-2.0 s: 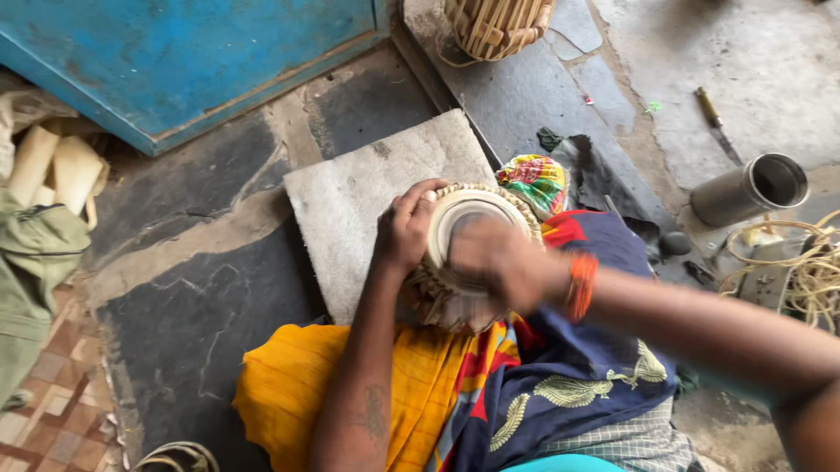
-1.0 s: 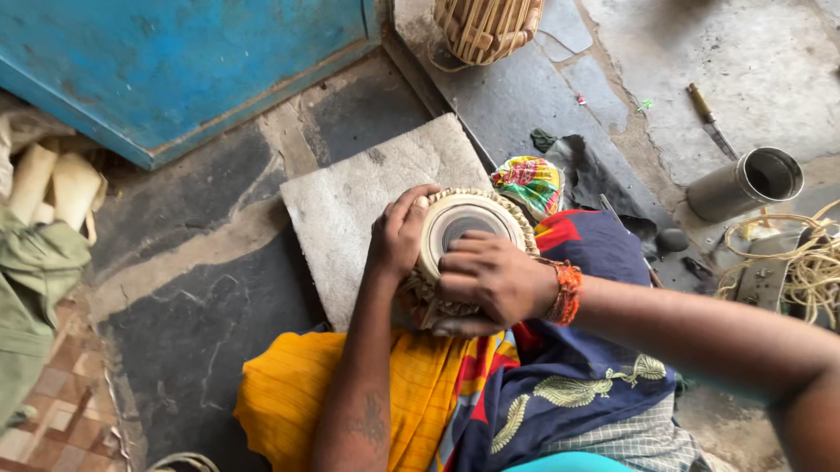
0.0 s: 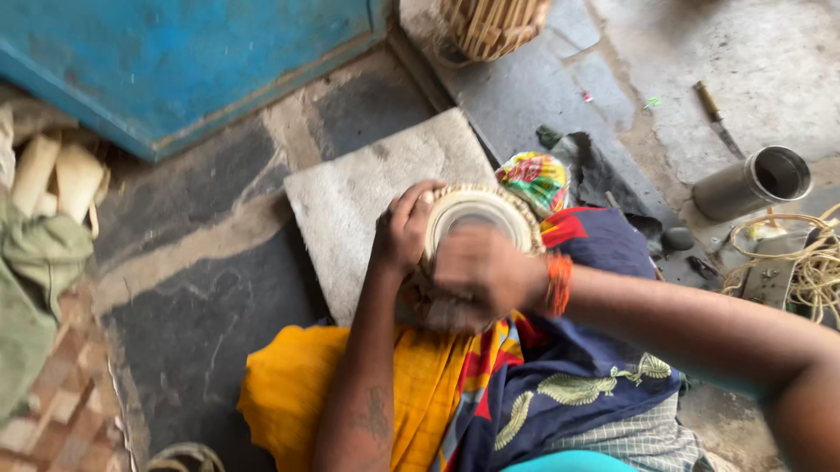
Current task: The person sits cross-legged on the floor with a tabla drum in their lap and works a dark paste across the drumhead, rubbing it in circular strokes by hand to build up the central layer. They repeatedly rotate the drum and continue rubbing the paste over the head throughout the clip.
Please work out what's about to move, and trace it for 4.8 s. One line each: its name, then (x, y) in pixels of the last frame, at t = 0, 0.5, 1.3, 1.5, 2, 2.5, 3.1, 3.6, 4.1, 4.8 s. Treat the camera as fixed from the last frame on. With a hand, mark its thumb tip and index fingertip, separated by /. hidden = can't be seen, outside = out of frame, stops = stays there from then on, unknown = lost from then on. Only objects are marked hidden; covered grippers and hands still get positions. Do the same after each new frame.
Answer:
left hand: (424, 193)/(438, 185) (434, 199)/(433, 180) (423, 196)/(435, 187) (432, 199)/(427, 175) (422, 195)/(433, 185) (422, 195)/(429, 184) (429, 208)/(423, 198) (426, 193)/(441, 185) stops
right hand: (453, 263)/(453, 237) (437, 249)/(434, 226) (434, 244)/(428, 224) (431, 246)/(431, 222) (452, 283)/(429, 246) (426, 261)/(430, 234) (408, 237)/(422, 215) (461, 281)/(468, 253) (470, 251)/(477, 225) (462, 250)/(474, 221)

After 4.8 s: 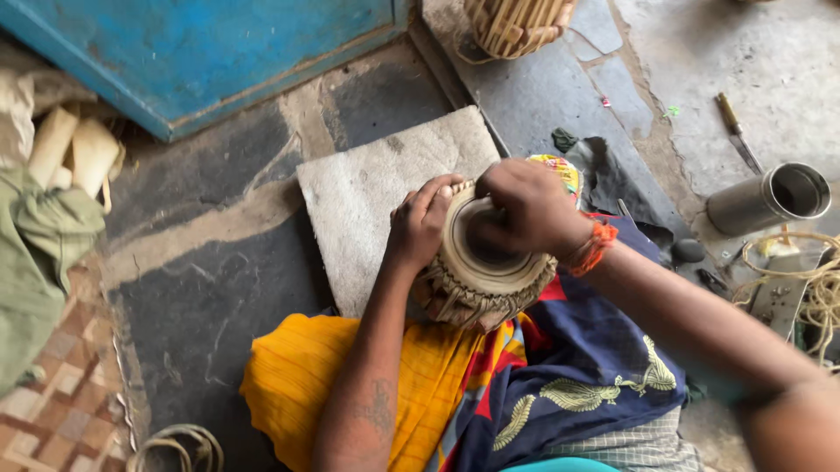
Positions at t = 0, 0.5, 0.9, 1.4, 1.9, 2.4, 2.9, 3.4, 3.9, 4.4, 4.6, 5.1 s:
left hand: (443, 188)/(456, 176) (443, 191)/(456, 181) (441, 188)/(455, 177) (440, 189)/(454, 179) (438, 189)/(452, 179) (444, 196)/(444, 177) (435, 189)/(447, 184) (442, 196)/(436, 172) (437, 191)/(451, 184) (434, 197)/(432, 190) (431, 191)/(445, 184) (435, 188)/(449, 182)
right hand: (475, 246)/(488, 218) (470, 300)/(473, 249) (473, 276)/(473, 242) (459, 252)/(464, 224) (450, 266)/(465, 246) (434, 248)/(441, 219) (447, 285)/(431, 256) (435, 229)/(447, 208) (439, 274)/(438, 250) (431, 243)/(436, 220) (424, 265)/(427, 240) (455, 254)/(458, 223)

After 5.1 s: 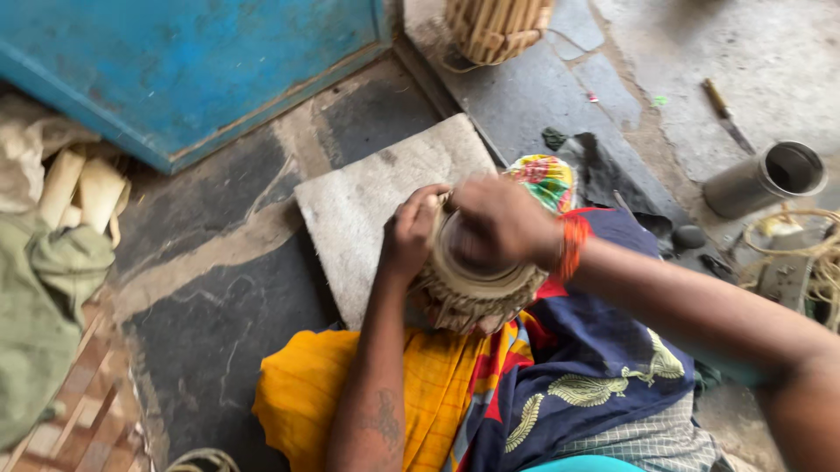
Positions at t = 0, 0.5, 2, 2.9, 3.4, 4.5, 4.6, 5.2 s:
right hand: (451, 258)/(451, 227) (472, 274)/(477, 247) (459, 238)/(462, 217) (441, 266)/(447, 248) (436, 254)/(439, 232) (454, 298)/(450, 268) (459, 272)/(444, 237) (463, 273)/(467, 247)

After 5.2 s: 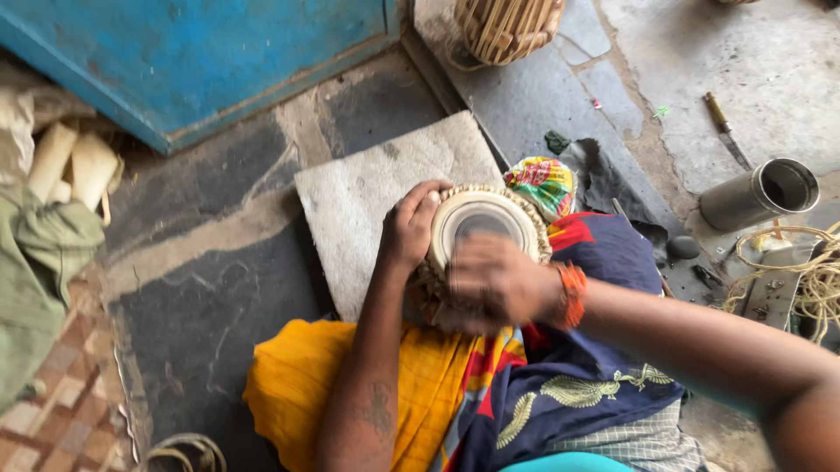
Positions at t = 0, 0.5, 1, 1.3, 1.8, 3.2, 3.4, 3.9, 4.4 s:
small tabla drum with black centre: (484, 246) (483, 253) (477, 269) (476, 257) stops
black oval polishing stone: hidden hidden (530, 220) (532, 227) (539, 223) (546, 228) (547, 230) (526, 225) (506, 220)
left hand: (433, 194)/(447, 186) (426, 193)/(440, 187) (414, 207)/(425, 195) (429, 230)/(412, 204) (438, 281)/(396, 249) (533, 336)/(506, 256) (523, 331)/(496, 254) (497, 327)/(459, 262) (539, 295)/(490, 209)
right hand: (461, 270)/(466, 245) (485, 162)/(491, 161) (538, 178)/(521, 201) (543, 177)/(521, 200) (549, 184)/(531, 207) (559, 191)/(539, 220) (561, 188)/(539, 217) (505, 208)/(510, 206) (533, 214)/(533, 198)

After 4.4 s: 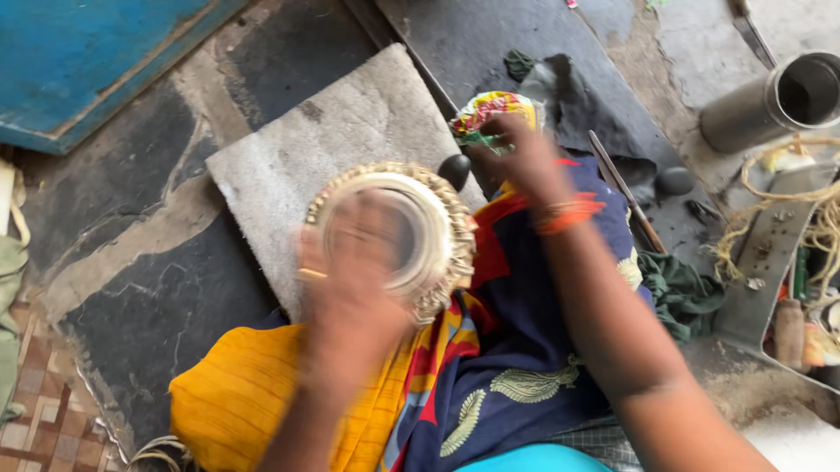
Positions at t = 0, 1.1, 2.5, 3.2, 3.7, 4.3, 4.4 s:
left hand: (465, 282)/(392, 183) (301, 65)/(279, 65) (279, 233)/(269, 236) (286, 233)/(277, 234) (287, 238)/(281, 237) (287, 206)/(281, 201) (300, 201)/(296, 188)
right hand: (489, 151)/(489, 131) (497, 189)/(494, 155) (613, 139)/(617, 123) (657, 116)/(679, 103) (575, 154)/(599, 121) (577, 144)/(603, 119) (576, 145)/(601, 122)

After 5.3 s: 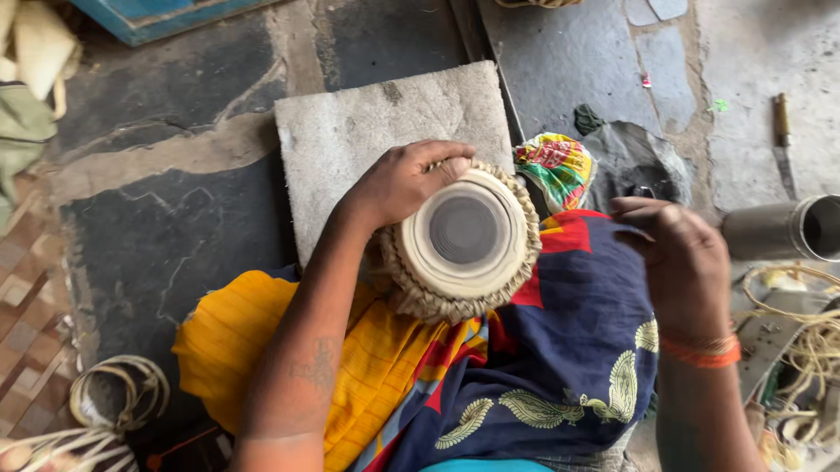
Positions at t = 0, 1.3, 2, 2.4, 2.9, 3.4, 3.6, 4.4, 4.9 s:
small tabla drum with black centre: (461, 239) (460, 255) (466, 251) (473, 246) (479, 245) (479, 248) (478, 249) (473, 247) (472, 243)
right hand: (672, 214)/(639, 215) (617, 219)/(652, 194) (750, 198)/(702, 201) (495, 303)/(488, 234) (487, 315)/(482, 243) (477, 320)/(470, 245) (483, 311)/(482, 246) (496, 292)/(491, 234) (484, 298)/(482, 238)

